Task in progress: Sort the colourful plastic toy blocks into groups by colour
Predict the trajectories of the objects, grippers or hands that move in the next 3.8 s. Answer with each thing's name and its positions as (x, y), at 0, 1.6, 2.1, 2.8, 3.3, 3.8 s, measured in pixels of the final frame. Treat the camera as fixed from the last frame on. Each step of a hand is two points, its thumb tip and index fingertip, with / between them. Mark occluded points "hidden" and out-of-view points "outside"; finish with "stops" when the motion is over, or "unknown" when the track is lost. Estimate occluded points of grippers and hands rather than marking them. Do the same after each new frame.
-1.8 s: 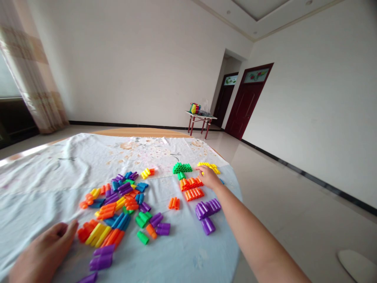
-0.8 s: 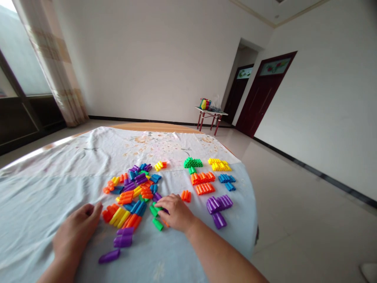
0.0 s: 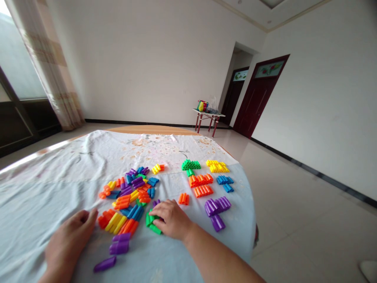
green double block: (151, 219) (196, 171) stops
right hand: (153, 224)/(148, 218) (201, 170)/(199, 173) (201, 172)/(197, 172) (164, 201)/(158, 199) (161, 212)/(160, 202) (167, 204)/(163, 201)

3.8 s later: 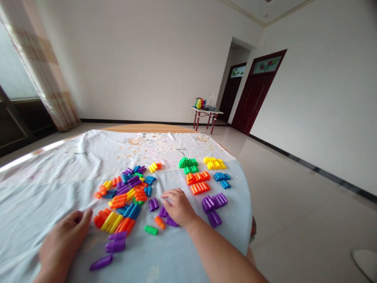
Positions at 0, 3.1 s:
purple double block: (164, 211) (224, 200)
right hand: (164, 202)/(160, 199) (179, 213)/(171, 209)

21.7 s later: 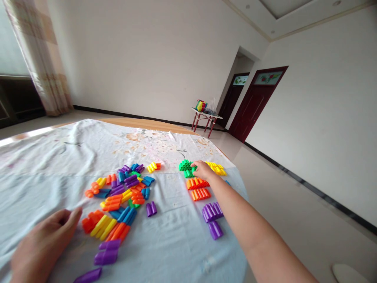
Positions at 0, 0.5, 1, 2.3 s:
orange ridged block: (138, 199) (138, 199) (138, 199) (165, 194)
right hand: (196, 173)/(190, 167) (196, 174)/(189, 173) (195, 175)/(189, 175) (170, 199)/(164, 195)

